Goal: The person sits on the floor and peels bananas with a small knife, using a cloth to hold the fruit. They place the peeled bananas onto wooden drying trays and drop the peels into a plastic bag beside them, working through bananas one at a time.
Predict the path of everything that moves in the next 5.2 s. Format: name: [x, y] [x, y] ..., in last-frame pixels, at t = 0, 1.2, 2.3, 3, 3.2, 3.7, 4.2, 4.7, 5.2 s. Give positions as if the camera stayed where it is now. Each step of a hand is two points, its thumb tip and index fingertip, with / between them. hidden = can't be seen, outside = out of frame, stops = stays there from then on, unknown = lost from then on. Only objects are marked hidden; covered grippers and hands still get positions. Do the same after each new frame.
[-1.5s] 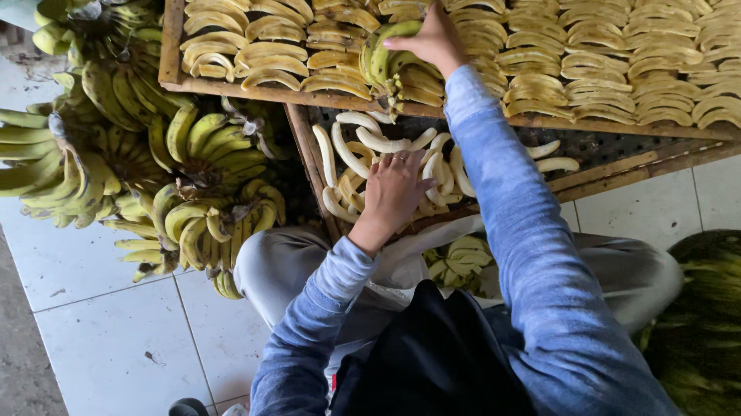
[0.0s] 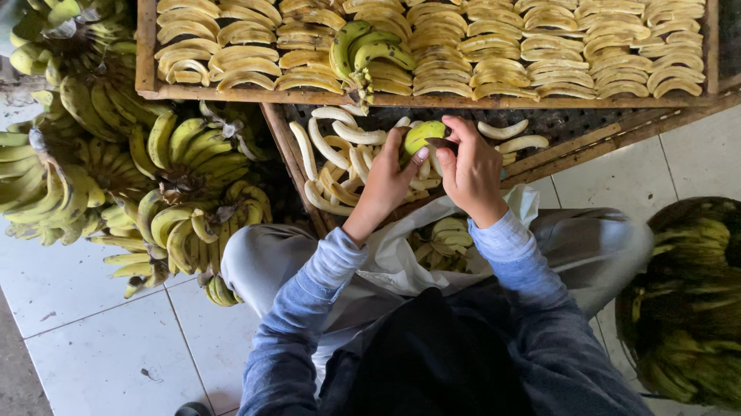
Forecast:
small knife with teal handle: [441, 142] hidden [473, 186] [472, 202] [481, 219] [501, 223] [407, 38] [395, 86] [409, 98]
single banana: [424, 136] [404, 141] [436, 150] [432, 166] [428, 177] [409, 163] hidden hidden hidden
single banana: [383, 52] [383, 52] [383, 52] [383, 52] [383, 52] [383, 52] [375, 46] [376, 69] [375, 83]
banana peel: hidden hidden [452, 168] [454, 170] [462, 176] [486, 249] [442, 246] stops
left hand: [426, 152]/[410, 136] [400, 150]/[410, 126] [437, 169]/[435, 142] [431, 161]/[436, 139] [431, 172]/[444, 154] [398, 159]/[393, 135] [390, 131]/[361, 87] [403, 138]/[365, 96] [393, 137]/[375, 107]
right hand: [439, 146]/[451, 118] [479, 230]/[489, 231] [473, 156]/[462, 163] [476, 158]/[465, 175] [484, 176]/[472, 170] [483, 232]/[482, 232] [392, 55]/[405, 32] [382, 103]/[398, 97] [382, 73]/[399, 65]

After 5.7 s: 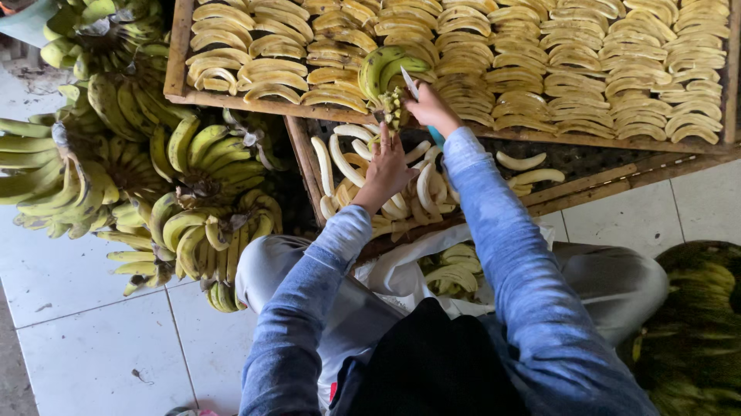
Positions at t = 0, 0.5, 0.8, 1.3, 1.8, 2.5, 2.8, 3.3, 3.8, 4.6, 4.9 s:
small knife with teal handle: [421, 105] [450, 137] [472, 162] [524, 220] [495, 231] [502, 233] [505, 234] [510, 220] [494, 246] [503, 232] [433, 69]
single banana: [411, 86] [447, 85] [442, 149] [527, 223] [501, 219] [495, 221] [495, 208] [495, 202] [497, 198] [434, 181] hidden
banana peel: hidden hidden hidden hidden hidden hidden hidden [476, 192] [484, 213] [472, 281] [472, 281]
left hand: [416, 172]/[392, 133] [425, 151]/[403, 124] [447, 164]/[443, 157] [481, 229]/[474, 202] [459, 210]/[474, 188] [461, 216]/[460, 187] [460, 213]/[463, 200] [481, 212]/[468, 181] [474, 205]/[483, 183] [421, 184]/[426, 162] [419, 168]/[394, 134]
right hand: [398, 97]/[402, 84] [457, 75]/[473, 58] [451, 209]/[470, 179] [516, 222]/[530, 202] [486, 231]/[502, 219] [503, 255]/[510, 255] [481, 225]/[493, 216] [502, 211]/[496, 209] [503, 206]/[490, 205] [484, 238]/[483, 232] [414, 74]/[421, 64]

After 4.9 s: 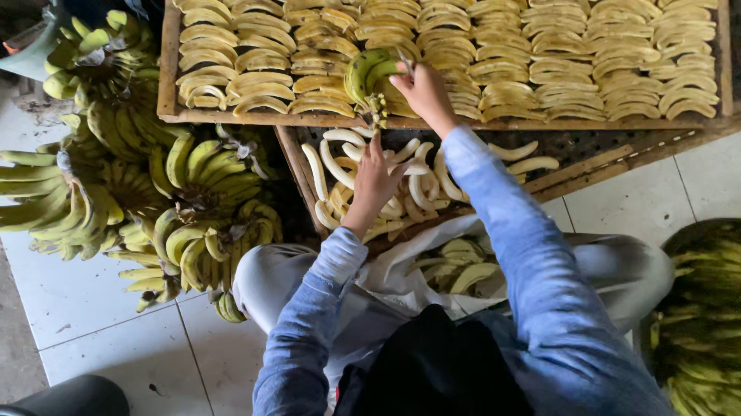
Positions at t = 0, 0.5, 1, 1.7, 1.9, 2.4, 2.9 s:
small knife with teal handle: [408, 67] [417, 69] [408, 137] hidden hidden hidden hidden
single banana: [388, 69] [369, 72] [394, 98] [404, 161] [411, 167] [403, 173] [412, 171]
left hand: [405, 165]/[377, 134] [380, 130]/[366, 121] [372, 133]/[377, 120] [404, 155]/[410, 152] [412, 163]/[414, 156] [408, 173]/[400, 165] [417, 177]/[406, 160]
right hand: [389, 74]/[395, 64] [362, 75]/[384, 55] [393, 98]/[391, 111] [446, 186]/[457, 162] [443, 186]/[451, 166] [438, 171]/[444, 162] [452, 167]/[452, 165]

